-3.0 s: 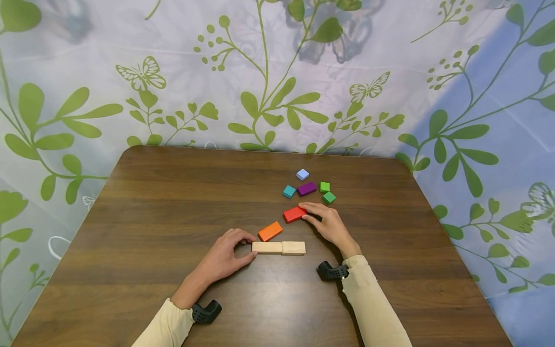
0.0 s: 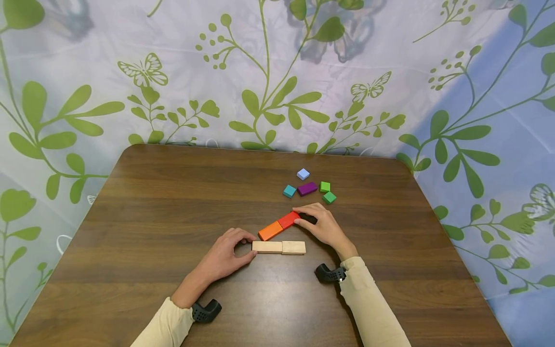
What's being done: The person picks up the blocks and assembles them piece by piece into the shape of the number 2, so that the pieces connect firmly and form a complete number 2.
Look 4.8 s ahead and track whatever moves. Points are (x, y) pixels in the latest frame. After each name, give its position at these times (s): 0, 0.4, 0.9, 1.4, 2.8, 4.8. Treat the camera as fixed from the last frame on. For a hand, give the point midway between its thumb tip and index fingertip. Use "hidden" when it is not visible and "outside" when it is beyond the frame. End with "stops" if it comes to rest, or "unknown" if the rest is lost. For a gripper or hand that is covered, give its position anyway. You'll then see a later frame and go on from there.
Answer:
dark green square block: (330, 197) (330, 197) (330, 197) (330, 197) (329, 197) (314, 201)

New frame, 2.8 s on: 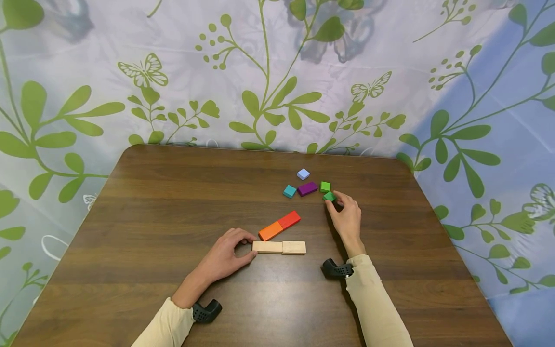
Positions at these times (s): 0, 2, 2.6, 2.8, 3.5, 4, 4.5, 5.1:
dark green square block: (330, 197) (314, 201) (306, 205) (304, 206) (301, 208) stops
right hand: (335, 197) (320, 202) (312, 208) stops

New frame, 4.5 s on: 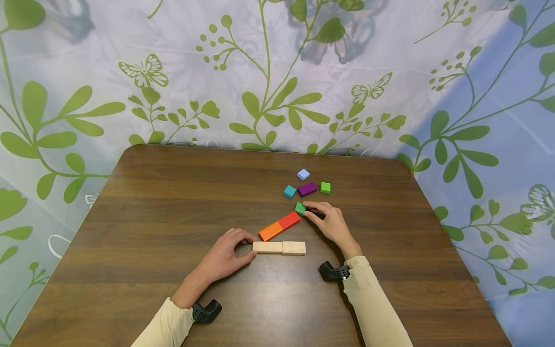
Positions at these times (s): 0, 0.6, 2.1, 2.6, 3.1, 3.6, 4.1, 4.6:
teal square block: (290, 192) (290, 192) (290, 192) (291, 190) (292, 192) (293, 192) (300, 193) (303, 198)
left hand: (260, 249) (260, 247) (290, 187) (294, 192) (293, 194) (294, 195) (302, 196) (306, 200)

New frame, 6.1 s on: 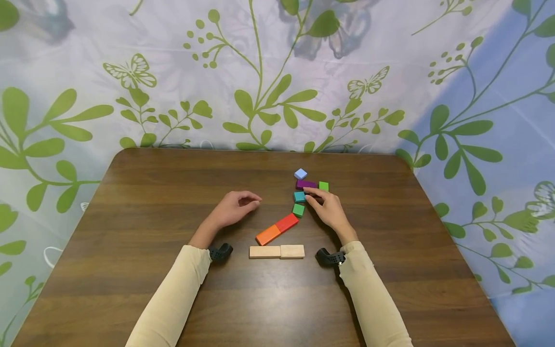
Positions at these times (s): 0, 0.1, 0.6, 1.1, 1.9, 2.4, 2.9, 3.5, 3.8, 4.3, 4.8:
right hand: (308, 194) (308, 194) (306, 195) (306, 196) (309, 194) (314, 188) (329, 183) (328, 186) (328, 187) (328, 187) (323, 183)

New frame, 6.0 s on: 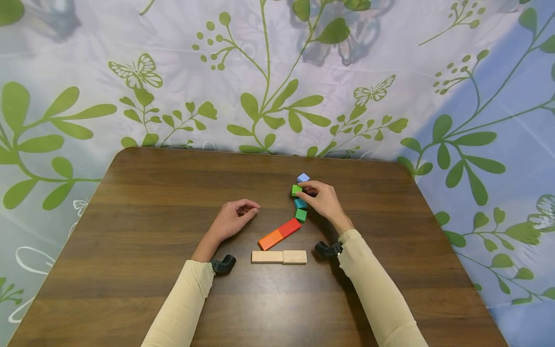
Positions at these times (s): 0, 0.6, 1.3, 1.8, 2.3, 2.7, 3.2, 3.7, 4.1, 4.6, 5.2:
left hand: (262, 211) (262, 211) (263, 211) (266, 205) (281, 190) (290, 191) (294, 193) stops
right hand: (301, 191) (296, 192) (303, 189) (313, 191) stops

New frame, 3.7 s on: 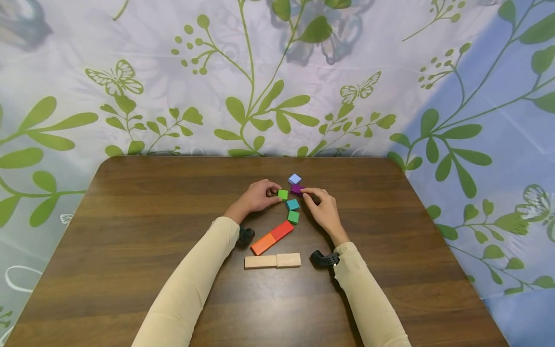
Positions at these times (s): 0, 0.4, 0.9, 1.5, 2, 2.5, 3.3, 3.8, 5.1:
left hand: (285, 195) (285, 192) (285, 192) (286, 193) (286, 194) (281, 193) (258, 191) (251, 191) (254, 196)

